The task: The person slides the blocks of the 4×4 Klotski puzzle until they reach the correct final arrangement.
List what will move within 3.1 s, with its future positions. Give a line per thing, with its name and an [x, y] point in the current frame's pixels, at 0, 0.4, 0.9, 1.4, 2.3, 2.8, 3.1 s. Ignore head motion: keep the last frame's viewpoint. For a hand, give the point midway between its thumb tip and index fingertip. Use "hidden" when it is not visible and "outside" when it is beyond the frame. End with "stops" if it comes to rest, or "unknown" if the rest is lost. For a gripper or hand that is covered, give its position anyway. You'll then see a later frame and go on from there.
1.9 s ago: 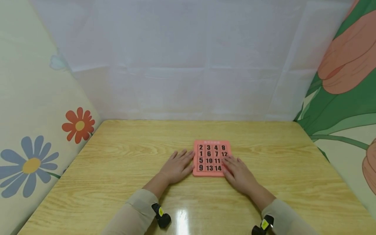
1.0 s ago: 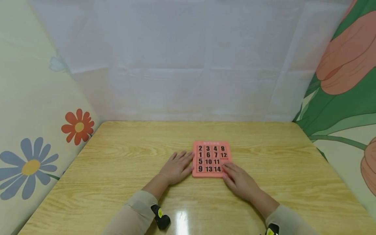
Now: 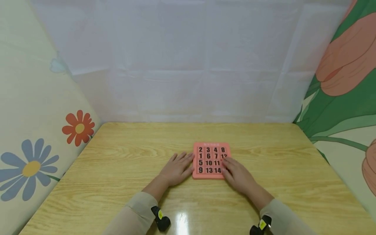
right hand: [209, 164] [208, 159] [207, 160] [207, 164] [209, 165] [209, 155] [207, 153]

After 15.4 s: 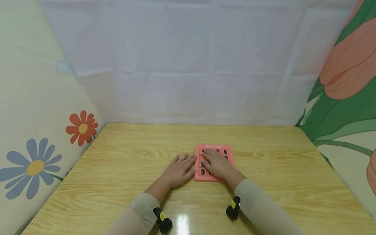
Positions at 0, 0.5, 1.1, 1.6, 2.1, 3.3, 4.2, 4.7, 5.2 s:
right hand: [190, 155] [190, 159] [191, 167] [190, 168] [190, 166] [190, 162] [190, 163] [191, 175] unknown

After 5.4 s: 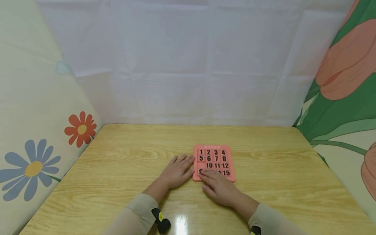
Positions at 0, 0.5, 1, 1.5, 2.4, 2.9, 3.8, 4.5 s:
pink number 13 tile: hidden hidden hidden hidden [209, 173] [209, 173] [202, 173] [201, 173]
right hand: [189, 179] [188, 176] [188, 174] [188, 171] [193, 176] [194, 179] [187, 179] [194, 178]

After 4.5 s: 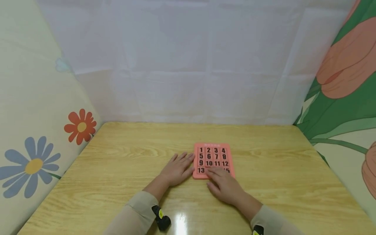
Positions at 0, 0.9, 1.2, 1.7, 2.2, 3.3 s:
pink number 14 tile: hidden [217, 171] [214, 171] [210, 171] stops
right hand: [194, 176] [202, 177] [200, 177] [195, 178] [199, 177] [210, 177]

